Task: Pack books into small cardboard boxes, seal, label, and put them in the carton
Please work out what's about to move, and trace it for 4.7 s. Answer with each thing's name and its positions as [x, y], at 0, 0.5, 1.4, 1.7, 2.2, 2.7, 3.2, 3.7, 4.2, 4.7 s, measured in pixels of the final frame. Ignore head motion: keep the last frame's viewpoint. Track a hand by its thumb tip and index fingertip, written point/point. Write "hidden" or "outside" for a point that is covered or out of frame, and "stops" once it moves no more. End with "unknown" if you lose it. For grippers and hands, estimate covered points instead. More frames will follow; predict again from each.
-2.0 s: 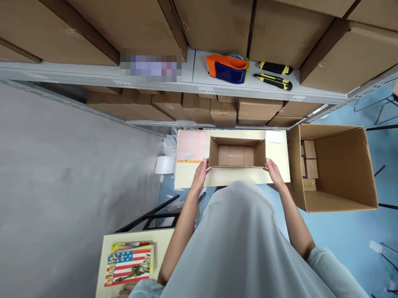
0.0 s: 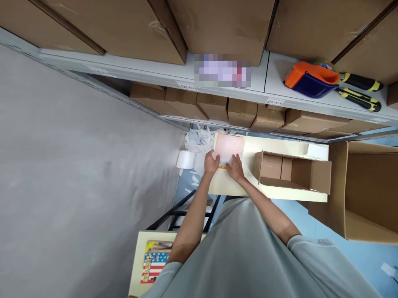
small cardboard box: [290, 172] [290, 172] [290, 172] [290, 172] [290, 172] [290, 172] [282, 167] [281, 166] [280, 168] [277, 168]
pink book with orange edges: [229, 151] [229, 152] [298, 182] [349, 192] [356, 197] [354, 200] [362, 194] [289, 176] [305, 179] [326, 183]
right hand: [226, 163]/[233, 155] [226, 166]/[233, 157] [313, 181]/[301, 169] [358, 189]/[342, 190] [366, 188]/[354, 179] [335, 190]/[326, 177] [348, 177]/[334, 168] [292, 168]/[284, 166] unknown

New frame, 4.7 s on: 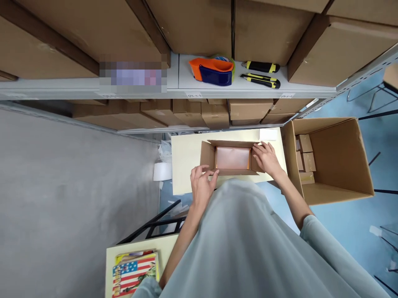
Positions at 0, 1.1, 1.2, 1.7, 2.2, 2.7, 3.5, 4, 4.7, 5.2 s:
left hand: [218, 172]/[216, 173] [218, 174]/[224, 168] [219, 173]/[224, 168] [218, 165]/[214, 157] [218, 159]/[202, 139] [211, 159]/[211, 155] [213, 156]/[209, 155] [212, 157]/[207, 154] [209, 158]/[207, 155] [204, 152]/[199, 144]
right hand: [256, 155]/[251, 147] [251, 157]/[247, 152] [248, 159]/[244, 156] [254, 161]/[253, 153] [253, 155]/[255, 134] [252, 153]/[251, 151] [250, 152]/[252, 150] [251, 151]/[253, 149] [250, 154]/[249, 156] [252, 148]/[253, 142]

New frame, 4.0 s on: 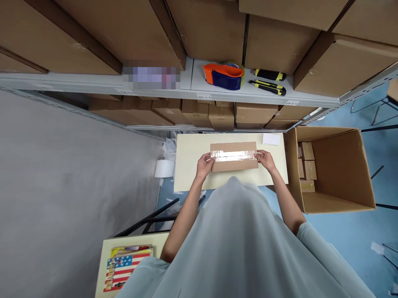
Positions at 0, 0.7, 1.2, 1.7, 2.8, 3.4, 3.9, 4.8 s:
orange and blue tape dispenser: [224, 75] [224, 75] [224, 75] [224, 75] [231, 127] [225, 160] [221, 171] [207, 181]
left hand: [215, 157]/[211, 154] [212, 158]/[210, 155] [208, 151]/[204, 143] [212, 99]/[211, 84] [226, 144]/[227, 135] [206, 167]/[206, 157] [199, 170]/[204, 165] [188, 175]/[192, 176]
right hand: [253, 154]/[255, 152] [252, 156]/[251, 158] [255, 150]/[256, 145] [232, 98]/[234, 84] [227, 135]/[227, 134] [220, 172]/[224, 163] [219, 184]/[222, 172] [209, 194]/[217, 183]

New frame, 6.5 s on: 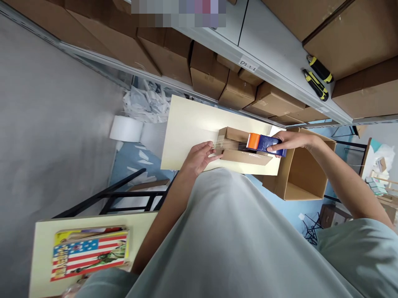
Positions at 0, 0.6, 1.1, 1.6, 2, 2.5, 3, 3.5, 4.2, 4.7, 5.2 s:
small cardboard box: [243, 147] [243, 147] [243, 147] [243, 147] [243, 147] [240, 147] [238, 146] [239, 147] [241, 147] [248, 148] [253, 151]
orange and blue tape dispenser: [265, 144] [258, 144] [254, 148] [255, 151] [258, 151] [260, 151] [287, 152] [287, 154] [286, 157] [278, 155] [293, 99]
left hand: [216, 142]/[212, 145] [214, 139]/[210, 143] [216, 141]/[213, 143] [220, 146]/[216, 138] [242, 160]/[232, 133] [241, 156]/[228, 132] [240, 156]/[226, 131] unknown
right hand: [270, 154]/[274, 155] [261, 153]/[266, 154] [256, 156]/[263, 157] [256, 160]/[262, 158] [259, 161]/[263, 160] [260, 159]/[262, 157] [292, 160]/[288, 159] [291, 161]/[286, 159] [286, 164]/[287, 163] [274, 158]/[275, 156] [294, 115]/[291, 108]

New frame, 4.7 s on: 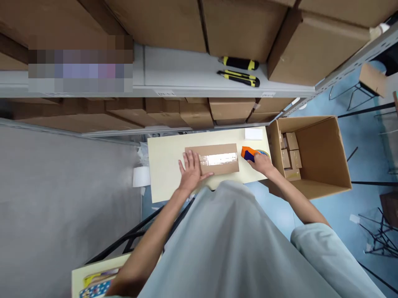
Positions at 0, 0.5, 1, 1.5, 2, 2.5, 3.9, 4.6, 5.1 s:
small cardboard box: [212, 160] [205, 164] [205, 164] [205, 164] [212, 160] [213, 160] [212, 161] [214, 153] [214, 138]
orange and blue tape dispenser: [254, 156] [212, 99] [176, 68] stops
left hand: [215, 171]/[196, 153] [218, 141]/[214, 115] [191, 111]/[184, 92] [182, 156]/[171, 143] [233, 172]/[232, 156] [239, 171]/[235, 155] [197, 162]/[192, 157] [199, 170]/[192, 161] [196, 143]/[194, 140]
right hand: [248, 160]/[251, 158] [216, 114]/[215, 109] [181, 76]/[181, 72] [216, 115]/[217, 101] [241, 154]/[242, 148] [239, 153]/[236, 154] [225, 158]/[238, 147] [234, 163]/[239, 153] [232, 137]/[235, 131]

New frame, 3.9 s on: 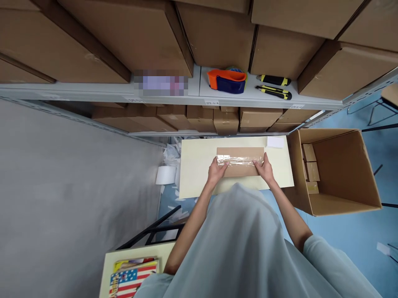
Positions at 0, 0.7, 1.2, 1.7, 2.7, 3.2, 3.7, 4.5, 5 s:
small cardboard box: [241, 161] [243, 155] [242, 142] [242, 144] [242, 162] stops
left hand: [228, 162]/[222, 156] [228, 169]/[222, 161] [228, 144]/[225, 142] unknown
right hand: [253, 160]/[263, 151] [261, 165]/[264, 156] [259, 141]/[260, 137] [259, 143]/[260, 139] [262, 167]/[262, 161] [278, 149]/[279, 144] [281, 146]/[278, 145] [279, 145]/[279, 142] [282, 142]/[280, 143]

